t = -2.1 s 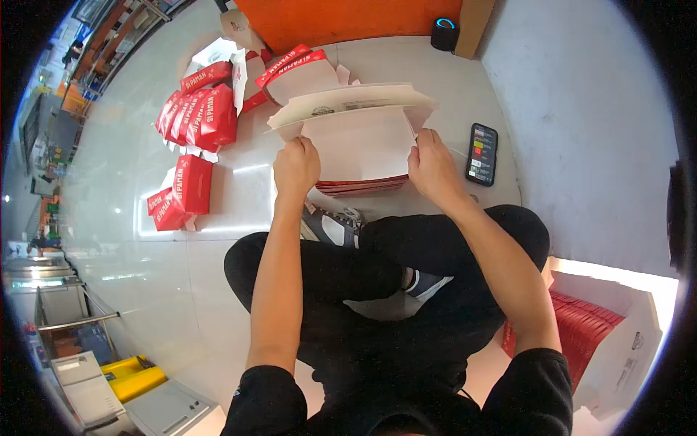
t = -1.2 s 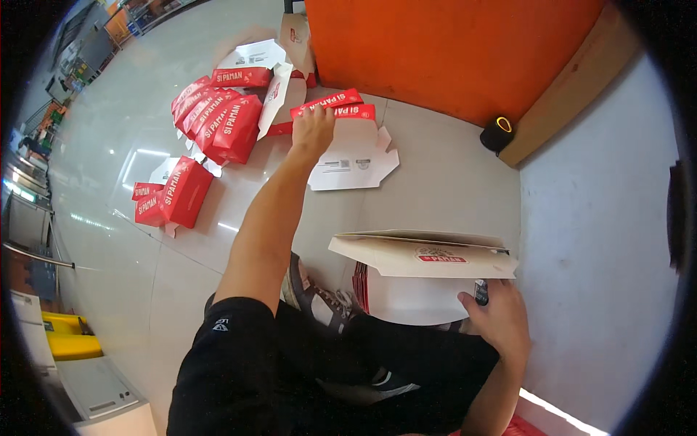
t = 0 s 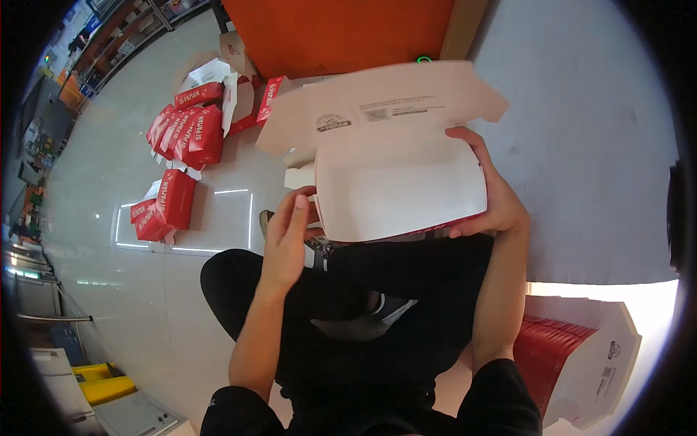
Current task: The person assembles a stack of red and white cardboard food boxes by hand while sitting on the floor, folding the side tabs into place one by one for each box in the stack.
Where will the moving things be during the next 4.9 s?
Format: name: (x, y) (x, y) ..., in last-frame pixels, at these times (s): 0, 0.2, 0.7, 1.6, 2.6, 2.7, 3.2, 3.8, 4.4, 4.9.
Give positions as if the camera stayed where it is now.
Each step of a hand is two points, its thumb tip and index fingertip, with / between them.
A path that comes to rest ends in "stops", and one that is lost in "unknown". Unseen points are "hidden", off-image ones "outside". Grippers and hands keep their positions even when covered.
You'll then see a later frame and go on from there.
stack of nested red and white food boxes: (419, 232) (419, 232) (419, 232) (419, 232) (419, 232) (419, 232) (386, 205) (363, 208) (367, 207) (359, 202)
red and white cardboard food box: (397, 174) (410, 171) (410, 129) (375, 156) (356, 166) (360, 165) (340, 168) (320, 159) (325, 173) (336, 183)
left hand: (302, 195)/(319, 193) (294, 171)/(301, 154) (307, 109)/(304, 104) (292, 157)/(283, 156) (389, 219)/(403, 178) (395, 209)/(419, 175) (354, 210)/(379, 185) (332, 206)/(344, 180) (329, 222)/(354, 204) (336, 172)/(344, 166)
right hand: (449, 240)/(448, 132) (468, 235)/(470, 123) (450, 191)/(458, 105) (415, 210)/(417, 137) (408, 209)/(402, 140) (415, 207)/(402, 140) (384, 187)/(388, 158) (357, 184)/(361, 168) (353, 192)/(356, 174) (355, 185)/(359, 180)

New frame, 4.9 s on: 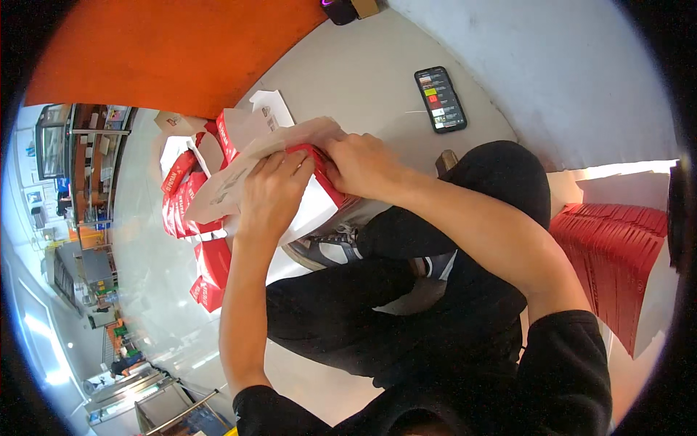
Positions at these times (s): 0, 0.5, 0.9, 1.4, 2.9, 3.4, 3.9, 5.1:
stack of nested red and white food boxes: (335, 192) (335, 194) (339, 195) (336, 204) (296, 203) (306, 196) (298, 201) (313, 208)
red and white cardboard food box: (300, 191) (303, 191) (307, 190) (298, 193) (300, 175) (305, 170) (291, 179) hidden
red and white cardboard food box: (213, 262) (213, 262) (213, 262) (213, 262) (213, 262) (226, 262) (221, 262) (258, 182)
left hand: (300, 175)/(304, 163) (295, 178)/(304, 172) (299, 175)/(305, 171) (312, 162)/(317, 160) (218, 246)/(204, 245) (237, 277)/(215, 275) (213, 284)/(215, 277) (250, 230)/(250, 223)
right hand: (334, 169)/(336, 160) (333, 173)/(339, 168) (332, 169)/(338, 165) (326, 165)/(332, 161) (321, 142)/(343, 137) (328, 138)/(343, 131) (321, 146)/(331, 137) (316, 156)/(293, 128)

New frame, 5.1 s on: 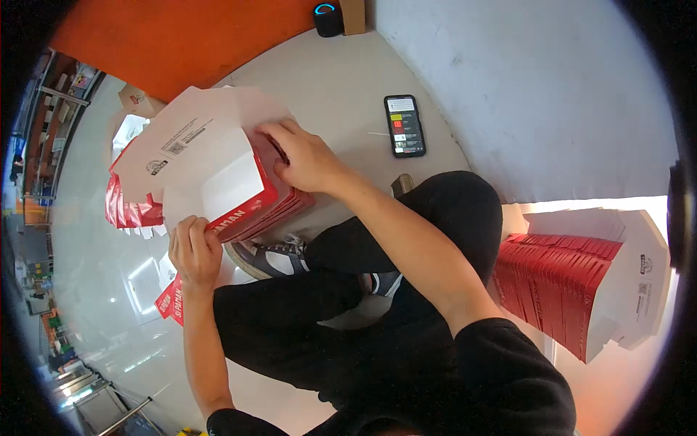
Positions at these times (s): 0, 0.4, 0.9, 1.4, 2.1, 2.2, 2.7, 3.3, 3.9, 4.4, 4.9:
stack of nested red and white food boxes: (270, 213) (270, 212) (269, 213) (269, 213) (264, 219) (263, 218) (292, 197) (283, 199) (287, 184) (281, 191) (256, 205)
red and white cardboard food box: (218, 178) (221, 178) (218, 177) (221, 180) (223, 186) (223, 186) (227, 174) (227, 174) (232, 184) stops
left hand: (201, 228)/(203, 220) (202, 225)/(172, 214) (207, 235)/(185, 209) (198, 220)/(190, 206) (187, 202)/(186, 196) (188, 203)/(186, 197) (279, 211)/(274, 169) (269, 199)/(267, 181) (278, 213)/(284, 192) (259, 170)/(264, 163) (192, 199)/(186, 192)
right hand: (279, 161)/(262, 128) (276, 160)/(268, 143) (264, 147)/(257, 128) (256, 152)/(260, 132) (253, 159)/(261, 154) (254, 157)/(263, 152) (273, 151)/(264, 141) (284, 179)/(268, 138) (281, 170)/(278, 147) (280, 154)/(285, 153) (271, 155)/(280, 153)

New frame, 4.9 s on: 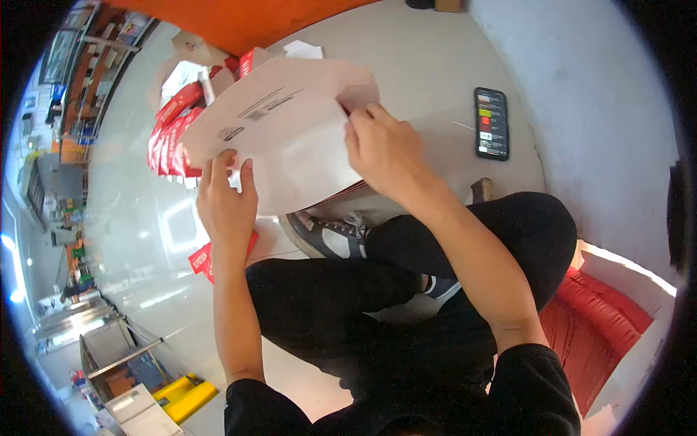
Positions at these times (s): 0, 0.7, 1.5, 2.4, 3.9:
stack of nested red and white food boxes: (327, 185) (323, 177) (320, 185) (309, 176) (349, 188)
red and white cardboard food box: (212, 259) (227, 253) (218, 269) (138, 219) (305, 165)
left hand: (248, 163)/(241, 154) (231, 250)/(223, 234) (211, 282)/(216, 278) (189, 272)/(165, 260) (311, 153)/(324, 130)
right hand: (350, 130)/(359, 129) (354, 112)/(372, 117) (342, 133)/(356, 119) (349, 132)/(359, 118) (350, 127)/(353, 114)

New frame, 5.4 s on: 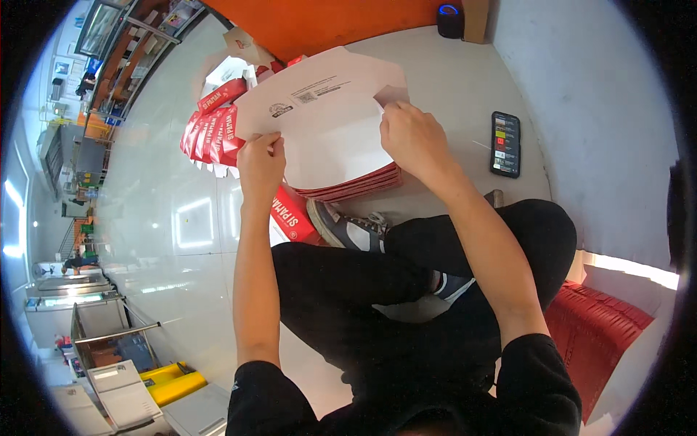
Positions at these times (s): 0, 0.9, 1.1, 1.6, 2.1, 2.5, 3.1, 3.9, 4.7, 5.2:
stack of nested red and white food boxes: (348, 182) (347, 156) (359, 183) (367, 177) (369, 176) (371, 181) (368, 180) (386, 181) (355, 181) (355, 172)
red and white cardboard food box: (291, 216) (246, 121) (324, 129) (319, 127) (328, 126) (335, 135) (335, 133) (328, 129) (329, 138) (340, 135)
left hand: (279, 138)/(277, 134) (244, 207)/(246, 196) (304, 189)/(312, 179) (300, 188)/(309, 176) (342, 116)/(366, 99) (357, 112)/(365, 109) (358, 107)/(373, 100) (378, 169)/(380, 131) (279, 156)/(271, 149) (284, 143)/(277, 146)
right hand: (388, 119)/(391, 122) (385, 120)/(395, 124) (389, 126)/(393, 119) (385, 122)/(387, 113) (390, 119)/(382, 101) (387, 113)/(390, 112) (380, 120)/(377, 112) (401, 165)/(404, 160) (390, 128)/(399, 135) (395, 113)/(401, 117)

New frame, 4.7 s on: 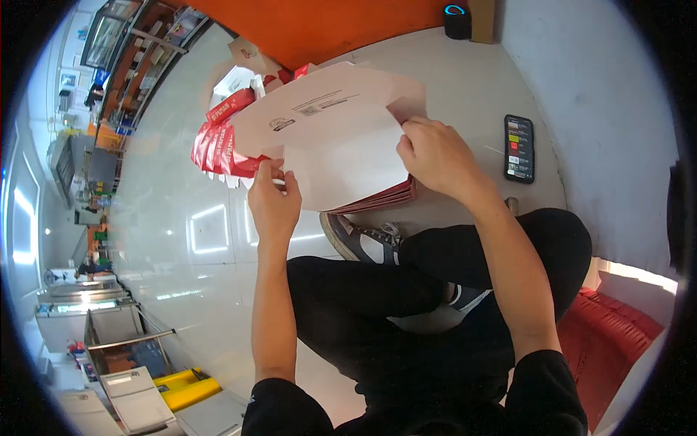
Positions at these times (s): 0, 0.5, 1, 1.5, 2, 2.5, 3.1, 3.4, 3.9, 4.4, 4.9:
stack of nested red and white food boxes: (368, 194) (367, 185) (377, 180) (389, 178) (388, 170) (387, 206) (388, 199) (397, 196) (415, 191) (407, 195) (402, 198)
red and white cardboard food box: (340, 150) (349, 147) (370, 155) (392, 152) (384, 150) hidden hidden hidden hidden hidden hidden
red and white cardboard food box: (240, 153) (240, 153) (240, 153) (252, 141) (194, 160) (358, 144) (355, 133) (354, 140) (353, 134) (361, 130) (371, 148)
left hand: (290, 170)/(281, 163) (294, 157)/(288, 160) (314, 160)/(312, 171) (243, 153)/(239, 158) (172, 214)/(176, 198) (321, 215)/(316, 213) (318, 204)/(316, 202) (339, 203)/(336, 183) (395, 192)/(420, 166) (396, 176)/(419, 153) (388, 129)/(397, 126)
right hand: (401, 139)/(411, 145) (406, 123)/(412, 127) (423, 114)/(432, 121) (432, 115)/(445, 125) (431, 111)/(443, 121) (425, 129)/(426, 117) (418, 127)/(421, 119) (415, 124)/(417, 119) (417, 154)/(414, 134) (414, 145)/(410, 125) (410, 129)/(414, 128)

